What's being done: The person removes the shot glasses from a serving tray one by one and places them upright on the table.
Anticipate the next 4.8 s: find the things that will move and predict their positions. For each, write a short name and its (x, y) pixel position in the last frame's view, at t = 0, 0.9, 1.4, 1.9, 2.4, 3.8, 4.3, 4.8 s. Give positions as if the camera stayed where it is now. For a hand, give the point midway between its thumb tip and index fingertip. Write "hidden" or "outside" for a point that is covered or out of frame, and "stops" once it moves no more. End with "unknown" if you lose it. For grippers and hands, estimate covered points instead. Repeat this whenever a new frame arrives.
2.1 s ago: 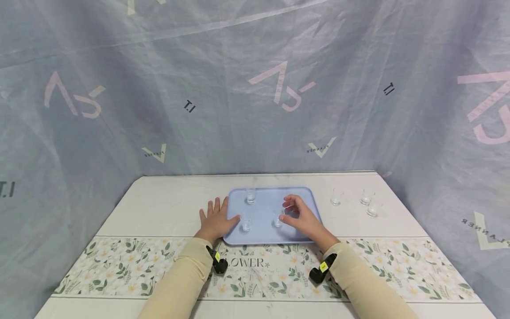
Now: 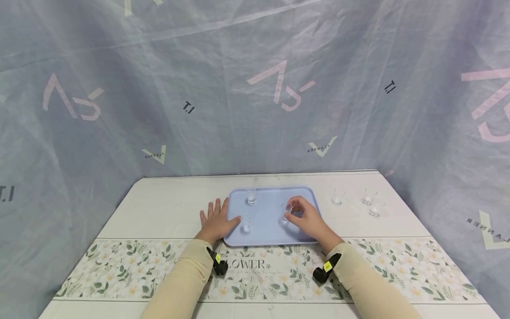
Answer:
clear shot glass: (286, 214) (312, 196) (327, 189) (334, 191) (340, 196) (345, 207) hidden hidden
right hand: (287, 210) (314, 194) (330, 187) (337, 189) (342, 193) (348, 205) (346, 196) (335, 184)

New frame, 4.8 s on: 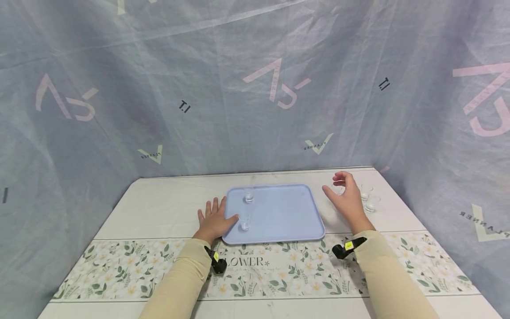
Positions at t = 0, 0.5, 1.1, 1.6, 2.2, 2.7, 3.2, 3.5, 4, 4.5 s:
clear shot glass: (249, 195) (249, 195) (249, 195) (249, 195) (249, 195) (249, 195) (249, 194) (252, 195) (266, 194) (286, 193)
right hand: (332, 181) (305, 175) (279, 180) (263, 185) (251, 191) (249, 193) (250, 194) (252, 194) (267, 193) (285, 192)

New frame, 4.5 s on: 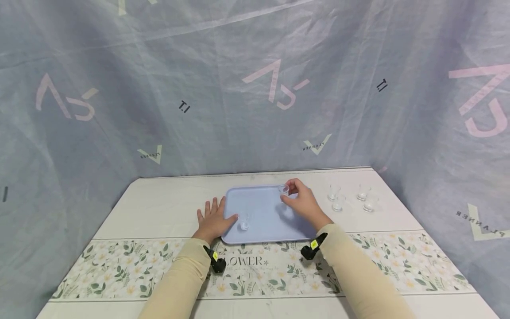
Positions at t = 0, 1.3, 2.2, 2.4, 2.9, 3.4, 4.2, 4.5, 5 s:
clear shot glass: (284, 192) (364, 201) (382, 211) (382, 213) (381, 215) (379, 215) hidden hidden (380, 215)
right hand: (284, 192) (364, 200) (384, 210) (383, 212) (382, 214) (381, 213) (367, 188) (350, 183) (318, 183)

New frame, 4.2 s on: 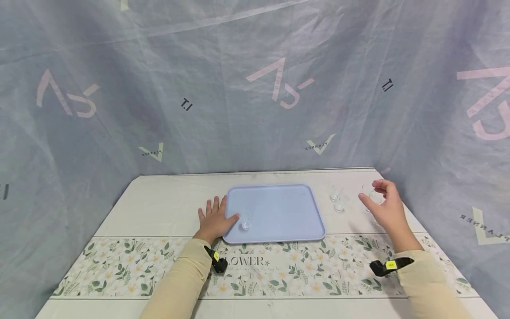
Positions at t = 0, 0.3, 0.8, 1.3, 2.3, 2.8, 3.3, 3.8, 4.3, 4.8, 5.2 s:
clear shot glass: (245, 222) (245, 222) (245, 222) (245, 222) (245, 222) (245, 222) (246, 221) (246, 222) (254, 217) (272, 206) (294, 199)
right hand: (371, 189) (353, 184) (321, 184) (296, 192) (263, 209) (251, 215) (245, 219) (245, 219) (253, 215) (272, 205) (293, 197)

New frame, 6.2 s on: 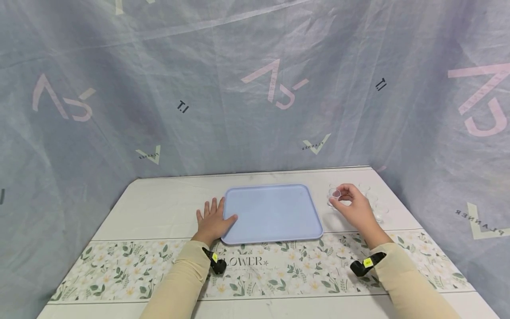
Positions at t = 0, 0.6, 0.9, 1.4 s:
clear shot glass: (334, 198) (340, 206) (341, 210) hidden
right hand: (334, 195) (341, 203) (343, 207) unknown

